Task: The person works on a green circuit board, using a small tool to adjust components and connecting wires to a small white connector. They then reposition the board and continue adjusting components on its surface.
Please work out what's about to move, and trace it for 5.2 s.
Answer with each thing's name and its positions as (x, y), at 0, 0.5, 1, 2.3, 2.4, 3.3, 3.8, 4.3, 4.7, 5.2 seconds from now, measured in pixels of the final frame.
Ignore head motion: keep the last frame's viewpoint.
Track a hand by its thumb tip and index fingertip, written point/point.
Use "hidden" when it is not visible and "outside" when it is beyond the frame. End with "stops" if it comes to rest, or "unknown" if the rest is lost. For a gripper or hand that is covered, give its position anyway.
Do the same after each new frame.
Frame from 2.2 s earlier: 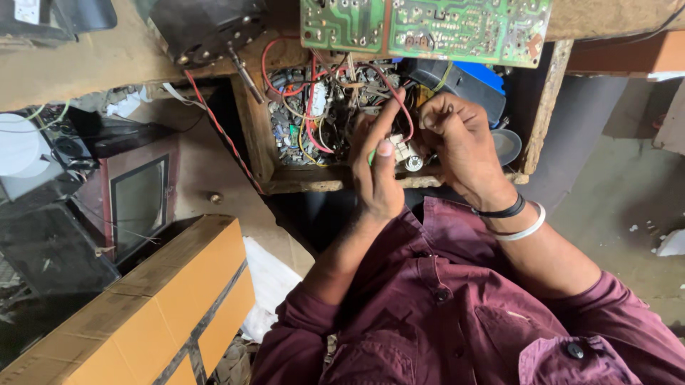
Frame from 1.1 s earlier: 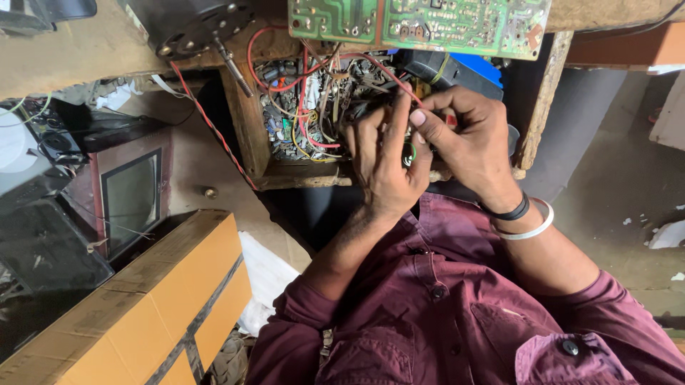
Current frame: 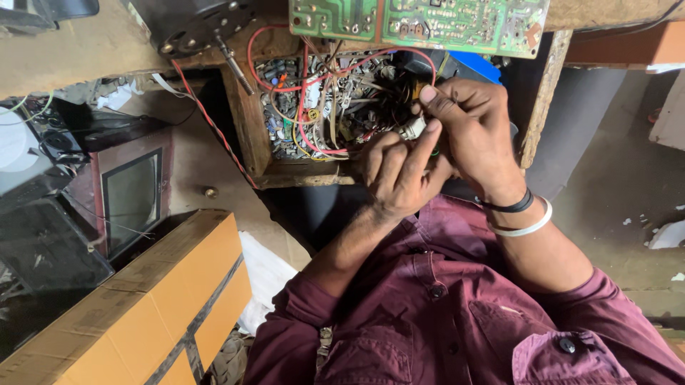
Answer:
small white connector: (414, 130) (425, 129) (425, 133) (425, 140) (428, 139) (431, 143) (432, 146) (425, 153) (421, 149) (422, 144)
small red-handled metal tool: (454, 108) (464, 104) (475, 100) (435, 112) (441, 116) (440, 129) (439, 137) (435, 136) (435, 130) (434, 122)
red lead wire: (394, 50) (393, 48) (400, 76) (376, 87) (379, 89) (380, 94) (381, 93) (379, 98) (375, 92) (382, 81)
left hand: (433, 143)/(432, 125) (418, 133)/(404, 94) (447, 142)/(429, 77) (445, 146)/(429, 89) (444, 147)/(430, 93) (446, 151)/(437, 87) (446, 152)/(434, 85) (443, 167)/(438, 97) (437, 163)/(433, 92) (434, 158)/(437, 80)
right hand: (426, 91)/(423, 115) (432, 95)/(422, 114) (477, 106)/(470, 80) (440, 112)/(446, 106) (445, 119)/(448, 107) (454, 128)/(444, 119) (468, 139)/(438, 134) (448, 133)/(435, 130) (445, 141)/(430, 134) (445, 119)/(437, 112)

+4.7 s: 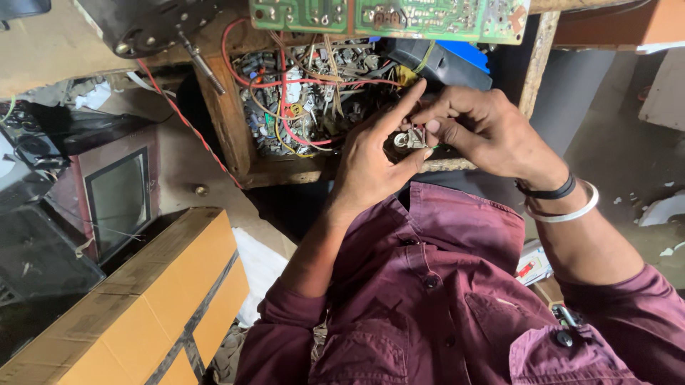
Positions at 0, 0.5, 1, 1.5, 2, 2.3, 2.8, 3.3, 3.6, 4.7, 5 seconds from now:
small white connector: (411, 139) (412, 134) (409, 139) (406, 141) (405, 143) (403, 144) (406, 138) (406, 137) (404, 139) (417, 127) (423, 125)
small red-handled metal tool: (424, 119) (423, 110) (415, 114) hidden hidden hidden (416, 121) (414, 125) (422, 115) (458, 70) (470, 66)
red lead wire: (362, 82) (368, 70) (364, 73) (361, 74) (360, 76) (358, 76) (360, 69) (364, 66) (362, 66) (378, 55) (382, 50)
left hand: (428, 153)/(420, 80) (424, 148)/(424, 68) (422, 154)/(416, 80) (420, 156)/(419, 80) (420, 158)/(420, 83) (419, 158)/(421, 84) (420, 149)/(420, 73) (419, 151)/(421, 74) (419, 154)/(423, 79) (431, 142)/(407, 79) (426, 137)/(417, 108)
right hand: (435, 130)/(420, 123) (434, 107)/(425, 101) (427, 118)/(419, 109) (423, 127)/(414, 119) (424, 134)/(410, 126) (422, 136)/(408, 127) (431, 123)/(416, 109) (432, 127)/(410, 114) (433, 135)/(408, 118) (471, 83)/(474, 58) (481, 93)/(459, 70)

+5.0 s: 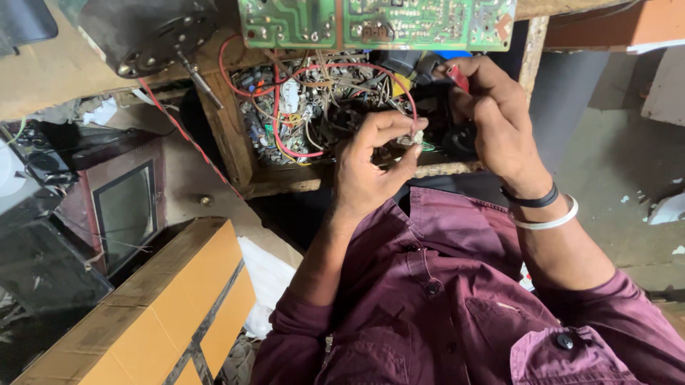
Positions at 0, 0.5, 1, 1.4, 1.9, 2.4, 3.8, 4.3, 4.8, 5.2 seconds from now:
small white connector: (413, 137) (415, 138) (419, 140) (425, 142) (428, 144) (423, 142) (418, 140) (412, 137) (406, 139) (407, 139)
small red-handled metal tool: (457, 77) (449, 104) (447, 107) (445, 109) (444, 109) hidden hidden (429, 128) (424, 124) (423, 124)
red lead wire: (369, 66) (375, 70) (373, 71) (365, 83) (365, 84) (364, 82) (378, 66) (371, 75) (368, 79) (366, 85)
left hand: (418, 149)/(406, 121) (423, 152)/(417, 129) (417, 138)/(406, 123) (421, 137)/(418, 127) (424, 136)/(416, 123) (420, 139)/(413, 126) (442, 152)/(413, 100) (432, 145)/(412, 117) (432, 145)/(410, 115) (433, 148)/(408, 122)
right hand: (469, 103)/(446, 81) (425, 114)/(432, 123) (429, 112)/(435, 122) (421, 115)/(441, 129) (422, 114)/(427, 125) (419, 115)/(418, 124) (430, 107)/(427, 116) (438, 132)/(441, 123) (430, 126)/(437, 116) (433, 123)/(442, 118)

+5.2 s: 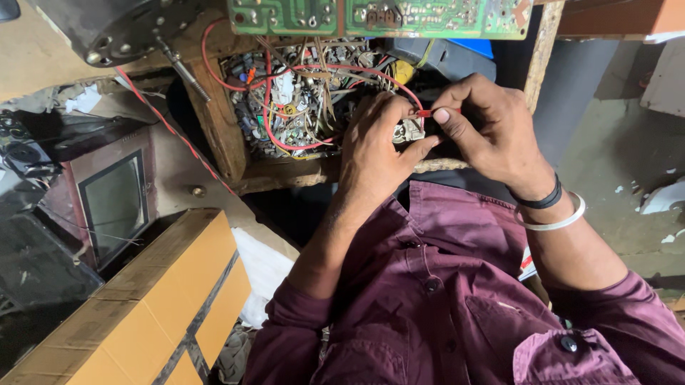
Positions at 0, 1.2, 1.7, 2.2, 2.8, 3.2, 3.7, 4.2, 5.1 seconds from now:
small red-handled metal tool: (426, 113) (421, 125) (435, 131) (449, 137) (437, 123) hidden hidden hidden hidden
red lead wire: (367, 71) (363, 77) (361, 77) (361, 73) (360, 75) (360, 76) (359, 79) (358, 82) (360, 87)
left hand: (436, 139)/(411, 111) (425, 136)/(408, 111) stops
right hand: (437, 112)/(447, 107) (432, 131)/(438, 123) (427, 133)/(438, 125) (452, 139)/(463, 139) (422, 126)/(433, 119) (424, 130)/(437, 124) (423, 133)/(437, 125) (424, 136)/(438, 127) (426, 141)/(436, 133)

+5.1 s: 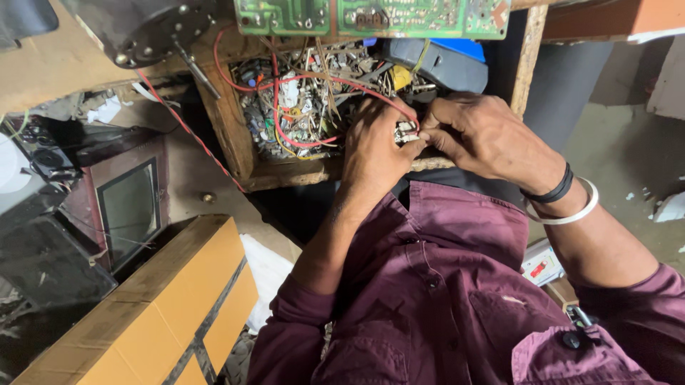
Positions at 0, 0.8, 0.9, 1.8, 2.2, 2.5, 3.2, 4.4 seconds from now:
small red-handled metal tool: hidden (459, 94) (454, 105) (442, 107) (441, 102) (436, 103) (424, 103) (421, 100)
red lead wire: (362, 87) (360, 77) (362, 79) (365, 71) (366, 66) (358, 71) (367, 55) (365, 65)
left hand: (425, 137)/(409, 116) (433, 132)/(409, 107) (423, 129)/(407, 107) (419, 128)/(406, 107) (427, 130)/(408, 104) (426, 138)/(408, 110) (411, 130)/(410, 77) (410, 113)/(412, 97)
right hand: (426, 136)/(436, 129) (443, 123)/(454, 99) (425, 128)/(445, 110) (426, 113)/(435, 114) (428, 110)/(432, 115) (500, 46)/(485, 74) (438, 103)/(439, 97) (422, 104)/(430, 90)

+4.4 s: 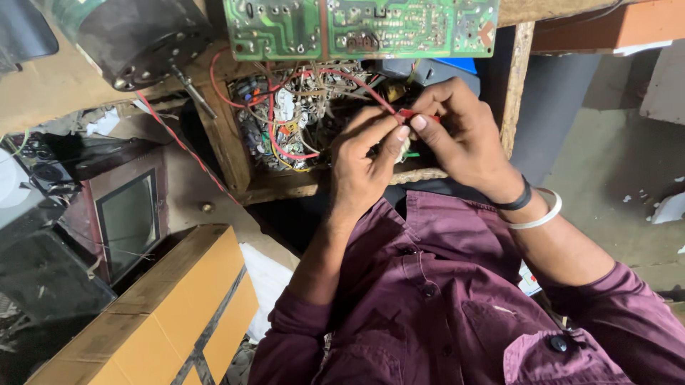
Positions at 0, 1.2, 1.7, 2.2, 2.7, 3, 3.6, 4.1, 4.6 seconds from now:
green circuit board: (362, 28) (362, 28) (362, 28) outside outside outside outside outside outside
small white connector: (402, 149) (402, 142) (408, 134) stops
small red-handled metal tool: (413, 114) (424, 120) (425, 114) (501, 36) (493, 65) (495, 64) (497, 66) (488, 66) (484, 69)
red lead wire: (359, 81) (364, 90) (383, 93) hidden hidden hidden hidden hidden hidden
left hand: (402, 129)/(404, 113) (381, 123)/(365, 99) (335, 17)/outside (336, 71)/(238, 30) (331, 43)/outside (330, 34)/outside (333, 34)/outside (333, 31)/outside (333, 43)/outside
right hand: (415, 118)/(422, 105) (437, 115)/(440, 110) (433, 118)/(440, 107) (517, 42)/(525, 35) (466, 47)/(481, 37) (469, 45)/(483, 46) (476, 44)/(488, 46) (458, 52)/(467, 35) (455, 58)/(460, 45)

